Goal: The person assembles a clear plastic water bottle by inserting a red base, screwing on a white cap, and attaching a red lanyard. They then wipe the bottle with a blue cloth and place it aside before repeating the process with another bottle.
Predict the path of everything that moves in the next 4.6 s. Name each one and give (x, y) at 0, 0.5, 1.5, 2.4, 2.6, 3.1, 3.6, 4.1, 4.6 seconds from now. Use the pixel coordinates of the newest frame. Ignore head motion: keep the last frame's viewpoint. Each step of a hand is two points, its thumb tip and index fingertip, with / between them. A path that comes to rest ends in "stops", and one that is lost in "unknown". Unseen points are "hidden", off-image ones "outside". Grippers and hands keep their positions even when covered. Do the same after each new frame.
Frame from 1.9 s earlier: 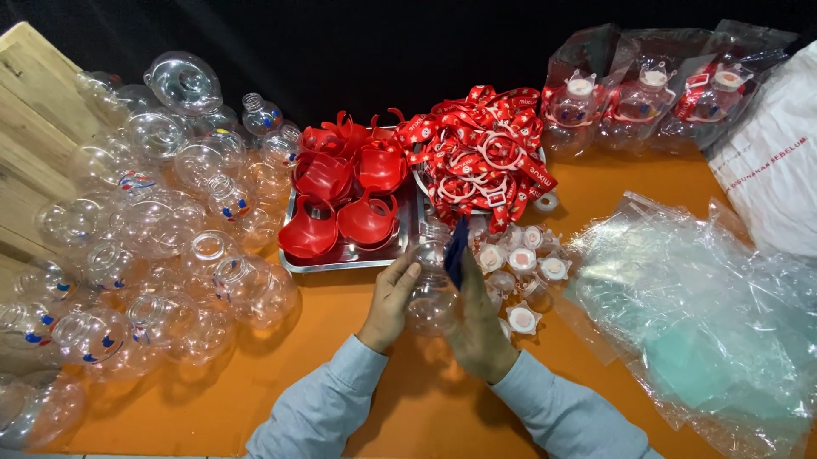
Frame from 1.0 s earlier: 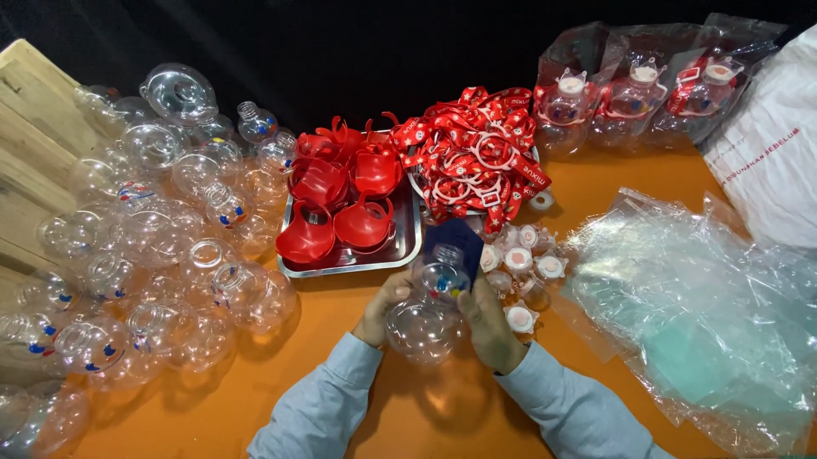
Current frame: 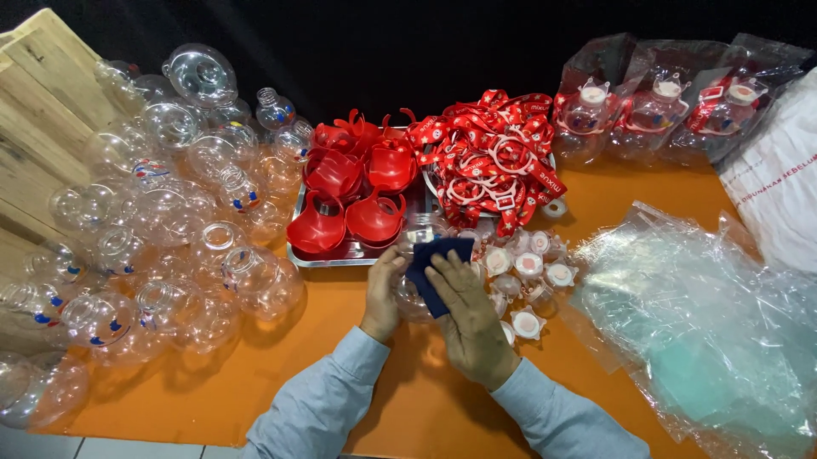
clear plastic bottle: (419, 272) (427, 271) (426, 273) (432, 278) (434, 276) (436, 275) (433, 273) (433, 265) (388, 238)
dark blue cloth: (437, 269) (436, 281) (438, 280) (461, 276) (444, 282) (465, 273) (457, 269) (470, 266) (427, 280)
left hand: (402, 260)/(416, 251) (411, 267)/(419, 252) (413, 272)/(424, 254) (414, 258)/(433, 250) (430, 260)/(435, 248) (423, 268)/(431, 258) (425, 275)/(434, 257) (428, 278)/(431, 265) (379, 246)/(388, 231)
right hand: (438, 307)/(430, 270) (442, 303)/(424, 281) (439, 306)/(424, 281) (471, 293)/(454, 274) (445, 309)/(435, 287) (437, 313)/(461, 269) (423, 329)/(461, 260) (436, 310)/(456, 264) (403, 333)/(424, 279)

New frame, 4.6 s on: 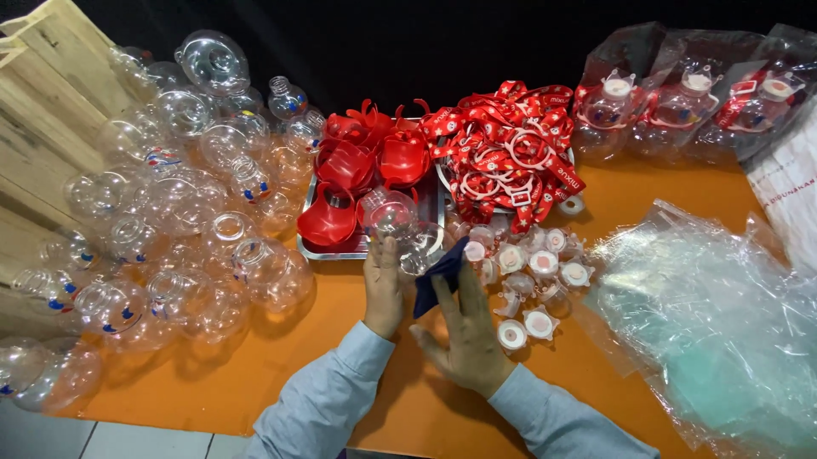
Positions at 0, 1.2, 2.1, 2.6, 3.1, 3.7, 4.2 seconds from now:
clear plastic bottle: (398, 232) (399, 231) (423, 254) (438, 259) (457, 261) (448, 265) (416, 247)
dark blue cloth: (438, 277) (431, 273) (467, 254) (453, 276) (488, 256) (475, 263) (462, 263)
left hand: (389, 240)/(399, 224) (408, 240)/(378, 212) (405, 249)/(420, 223) (424, 257)/(441, 241) (428, 252)/(440, 245) (441, 261)/(447, 245) (389, 234)/(416, 227)
right hand: (412, 329)/(435, 275) (404, 335)/(429, 273) (447, 311)/(466, 249) (429, 318)/(449, 275) (432, 312)/(487, 249) (437, 319)/(470, 255) (434, 326)/(465, 262)

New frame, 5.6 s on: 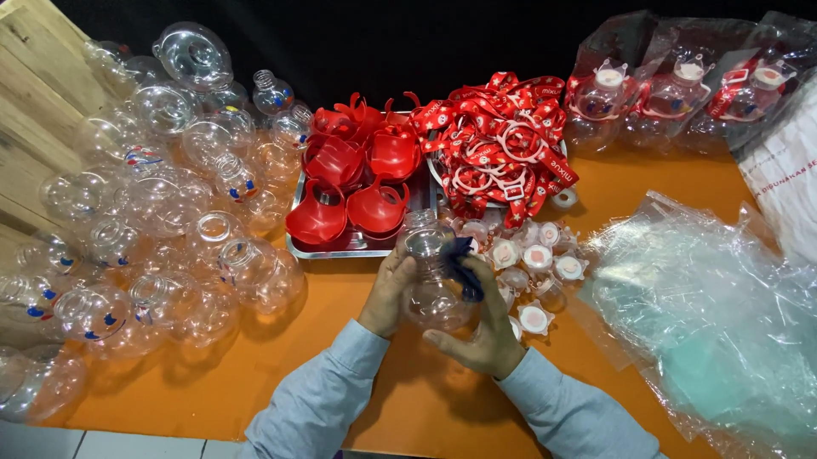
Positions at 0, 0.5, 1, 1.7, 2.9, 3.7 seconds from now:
clear plastic bottle: (433, 272) (438, 261) (413, 247) (399, 241) (434, 265) (440, 263)
dark blue cloth: (461, 266) (466, 257) (436, 273) (437, 269) (469, 264) (441, 288)
left hand: (415, 255)/(432, 238) (420, 254)/(435, 232) (393, 236)/(421, 225) (376, 236)/(402, 224) (412, 250)/(423, 219) (419, 261)/(432, 228)
right hand: (424, 335)/(464, 261) (426, 326)/(462, 250) (408, 325)/(439, 274) (408, 322)/(440, 267) (475, 271)/(463, 258) (440, 307)/(431, 283)

